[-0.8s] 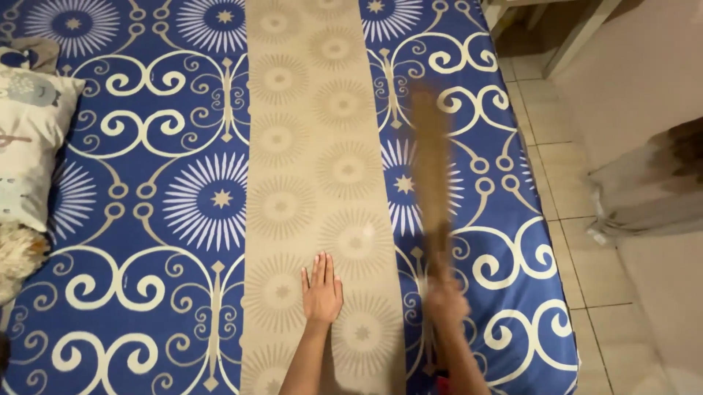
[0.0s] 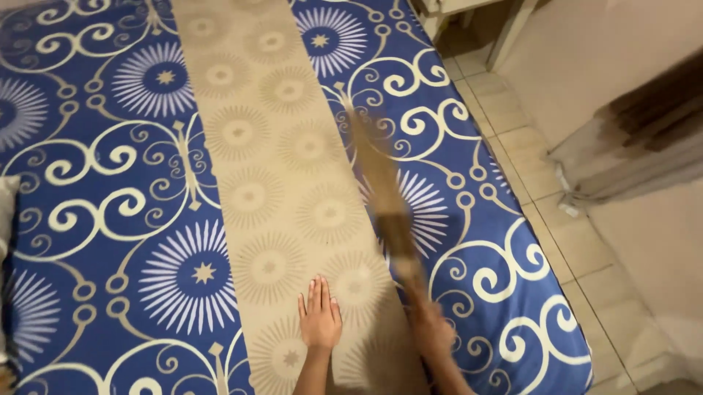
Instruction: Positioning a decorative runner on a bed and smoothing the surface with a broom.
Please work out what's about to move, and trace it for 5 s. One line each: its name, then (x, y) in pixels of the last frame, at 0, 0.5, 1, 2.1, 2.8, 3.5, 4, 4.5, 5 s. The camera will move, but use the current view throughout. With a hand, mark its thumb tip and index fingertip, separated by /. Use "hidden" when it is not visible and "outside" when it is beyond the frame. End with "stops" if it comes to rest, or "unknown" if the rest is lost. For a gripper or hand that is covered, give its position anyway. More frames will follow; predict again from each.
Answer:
brown stick broom: (398, 239) (339, 259) (477, 370) (410, 335) outside outside outside (321, 364) outside
left hand: (334, 299)/(323, 278) (330, 318)/(327, 293) (326, 328)/(324, 302) (327, 339)/(323, 313) outside/(324, 366) outside/(326, 375) outside/(324, 378) outside/(306, 384) outside/(289, 394)
right hand: (412, 312)/(417, 286) (351, 339)/(355, 307) outside/(467, 384) outside/(401, 375) outside outside outside outside outside

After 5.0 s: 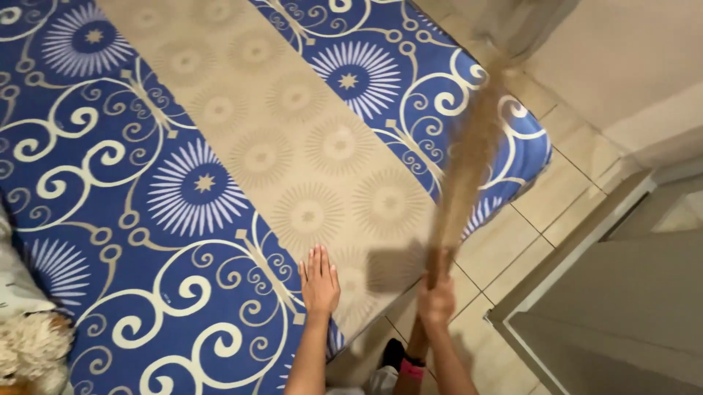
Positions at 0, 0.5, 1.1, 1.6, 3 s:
brown stick broom: (448, 225) (309, 238) (246, 252) (390, 298) (428, 298)
left hand: (332, 266)/(321, 246) (281, 282)/(272, 261) (253, 307)/(245, 286) (243, 316)/(234, 294) (241, 316)/(232, 294)
right hand: (424, 270)/(443, 248) (327, 299)/(330, 273) (264, 315)/(270, 308) (354, 342)/(377, 324) (383, 341)/(407, 328)

